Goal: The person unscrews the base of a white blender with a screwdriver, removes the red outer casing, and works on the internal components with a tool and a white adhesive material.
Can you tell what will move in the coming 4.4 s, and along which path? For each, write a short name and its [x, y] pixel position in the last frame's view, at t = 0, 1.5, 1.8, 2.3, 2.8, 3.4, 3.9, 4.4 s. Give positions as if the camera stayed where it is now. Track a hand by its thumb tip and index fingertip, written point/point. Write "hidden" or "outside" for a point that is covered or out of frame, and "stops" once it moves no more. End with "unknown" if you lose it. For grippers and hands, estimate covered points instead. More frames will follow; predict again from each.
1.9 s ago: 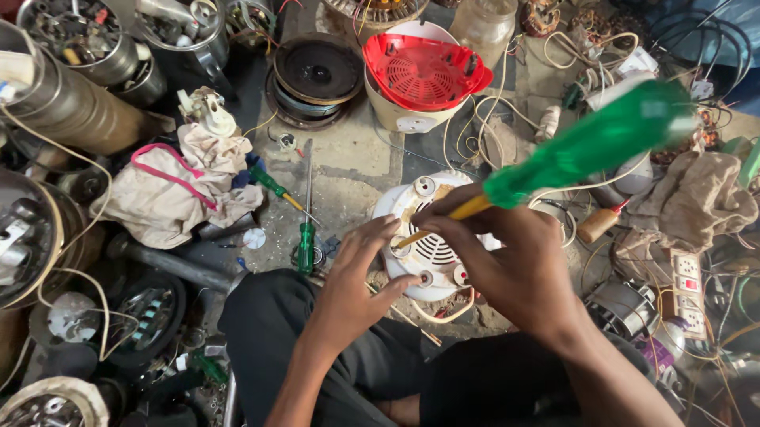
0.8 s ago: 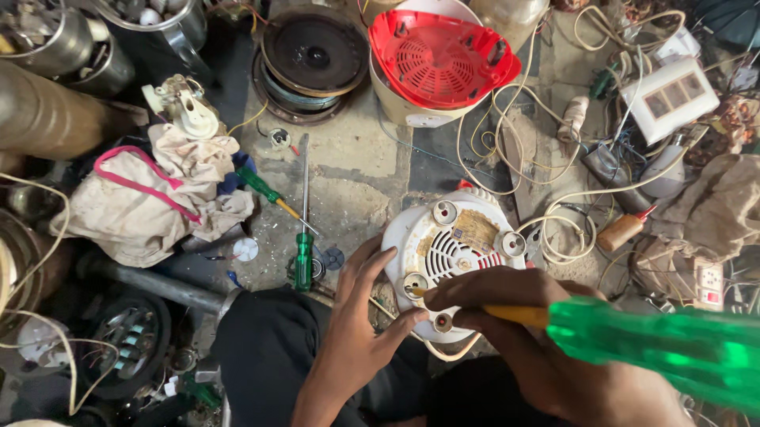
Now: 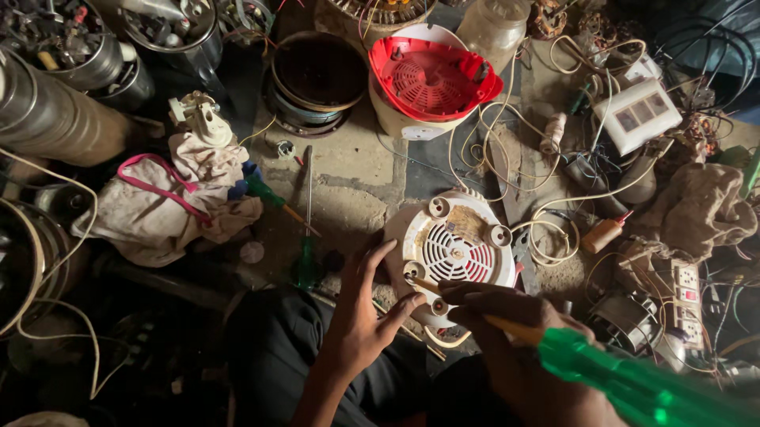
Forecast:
green-handled screwdriver with yellow shaft: [564, 353] [570, 256] [613, 256] [604, 269] [552, 336] [543, 259] [534, 234] [520, 226]
red and white blender base: [451, 255] [447, 262] [444, 260] [448, 253] [450, 251] [447, 267] [454, 269] [456, 270]
left hand: [422, 299]/[389, 239] [419, 302]/[390, 242] [419, 300]/[388, 240] [419, 297]/[389, 238] [416, 298]/[388, 237] [431, 302]/[413, 262] [422, 285]/[423, 275] [422, 288]/[427, 275]
right hand: [458, 318]/[476, 300] [467, 292]/[457, 258] [492, 284]/[494, 253] [493, 291]/[492, 260] [476, 318]/[456, 281] [433, 287]/[453, 272] [450, 284]/[447, 256] [451, 286]/[446, 263]

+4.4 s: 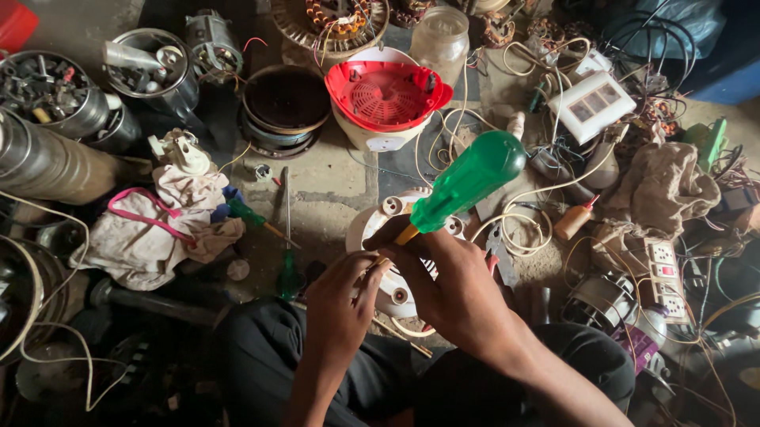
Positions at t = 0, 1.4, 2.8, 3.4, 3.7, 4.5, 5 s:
green-handled screwdriver with yellow shaft: [445, 199] [425, 233] [456, 225] [516, 243] [505, 255] [490, 241] [493, 251]
left hand: [380, 269]/[384, 258] [383, 275]/[382, 256] [370, 277]/[383, 256] [283, 300]/[288, 283] [289, 302]/[291, 284] stops
right hand: [394, 258]/[389, 239] [388, 268]/[393, 249] [406, 275]/[396, 243] [488, 258]/[485, 236] [453, 273]/[453, 249] [399, 260]/[410, 240] [398, 274]/[391, 249]

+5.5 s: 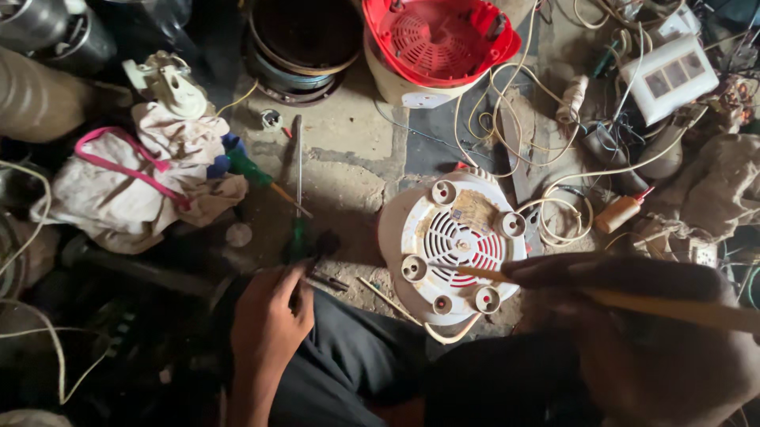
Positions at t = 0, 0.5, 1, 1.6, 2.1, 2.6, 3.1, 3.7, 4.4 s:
green-handled screwdriver with yellow shaft: [629, 301] [596, 327] [585, 305] [592, 242] [559, 267] [587, 319] outside outside outside
red and white blender base: [452, 248] [452, 248] [452, 248] [450, 259] [453, 273] [467, 282] [476, 303] [475, 321] [475, 321]
left hand: [304, 281]/[305, 261] [304, 282]/[305, 263] [304, 281]/[303, 263] [440, 282]/[438, 266] [447, 288]/[439, 274] [434, 296]/[436, 285] [426, 294]/[428, 260] [318, 298]/[314, 287] [321, 293]/[315, 283]
right hand: [564, 287]/[586, 270] [487, 306]/[483, 290] [445, 303]/[437, 275] [460, 287]/[473, 249] [510, 298]/[527, 268] [549, 329]/[662, 243] unknown

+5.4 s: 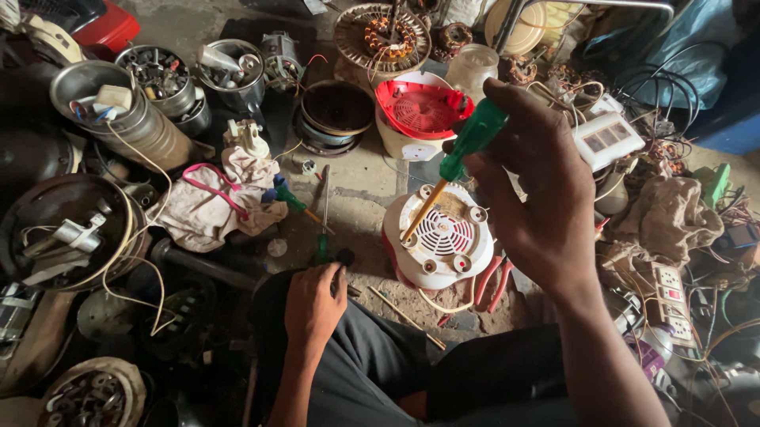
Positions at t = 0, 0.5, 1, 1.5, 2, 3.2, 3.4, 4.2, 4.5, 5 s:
green-handled screwdriver with yellow shaft: [449, 174] [495, 147] [554, 198] [566, 281] [566, 281] [566, 281] [566, 281] [532, 293] [582, 261] [560, 230]
red and white blender base: [437, 237] [437, 237] [437, 237] [438, 244] [457, 255] [479, 224] [519, 233] [515, 247] [505, 245] [482, 246]
left hand: [343, 271]/[337, 267] [341, 272]/[336, 268] [370, 270]/[360, 242] [368, 226]/[399, 244] [405, 212]/[427, 225] [420, 155]/[420, 168] [471, 232]/[451, 177] [407, 255]/[454, 187] [417, 253]/[455, 190] [427, 252]/[449, 174]
right hand: [469, 164]/[498, 96] [525, 116]/[597, 58] [528, 185]/[527, 168] [472, 246]/[459, 269] [474, 226]/[440, 240] [421, 261]/[475, 219] [485, 250]/[482, 220] [429, 272]/[432, 266] [549, 214]/[548, 209] [510, 273]/[518, 242]

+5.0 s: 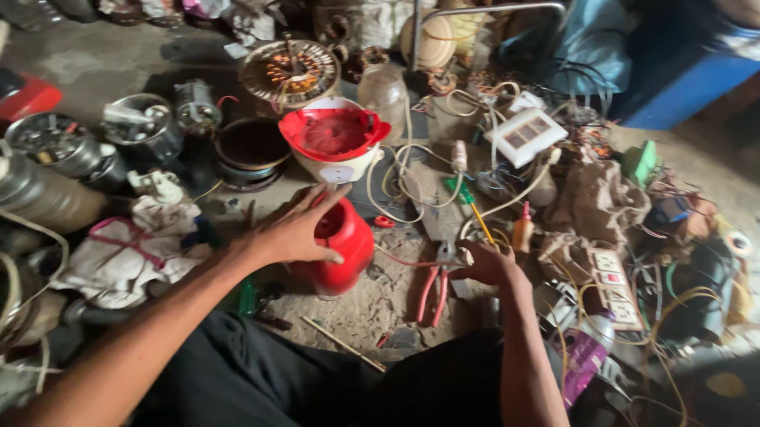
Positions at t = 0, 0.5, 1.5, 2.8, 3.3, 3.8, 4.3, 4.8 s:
red and white blender base: [332, 247] [338, 246] [339, 238] [343, 240] [346, 242] [335, 242] [343, 241] [345, 235]
left hand: [337, 263]/[345, 185] [331, 233]/[344, 215] [331, 215]/[349, 213] [350, 234]/[339, 211] [367, 253]/[339, 223] [325, 218]/[335, 215] [332, 219]/[331, 214] [210, 250]/[202, 256]
right hand: [450, 274]/[459, 242] [436, 241]/[440, 226] [425, 237]/[430, 224] [426, 247]/[429, 235] [418, 252]/[423, 238] [430, 253]/[431, 247] [437, 249]/[438, 250] [431, 256]/[431, 252]

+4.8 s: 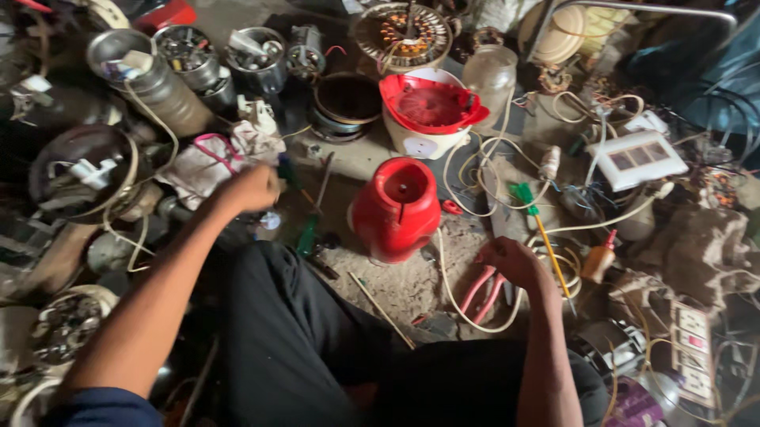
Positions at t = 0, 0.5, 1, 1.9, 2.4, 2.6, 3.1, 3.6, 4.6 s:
small round white plastic coupler: [270, 221] [266, 215] [170, 202] [279, 284] [389, 177] [413, 179] [419, 187] [422, 188] [426, 189]
left hand: [275, 193]/[267, 196] [279, 225]/[279, 205] [248, 235]/[277, 206] [332, 320]/[350, 257] [395, 194]/[405, 167] [408, 188]/[419, 175] [402, 196]/[418, 182] [407, 190]/[425, 179] [409, 196]/[422, 183]
right hand: [482, 255]/[483, 253] [475, 259]/[477, 254] [472, 259]/[474, 253] [481, 262]/[478, 253] [500, 279]/[498, 266] [499, 277]/[503, 269] stops

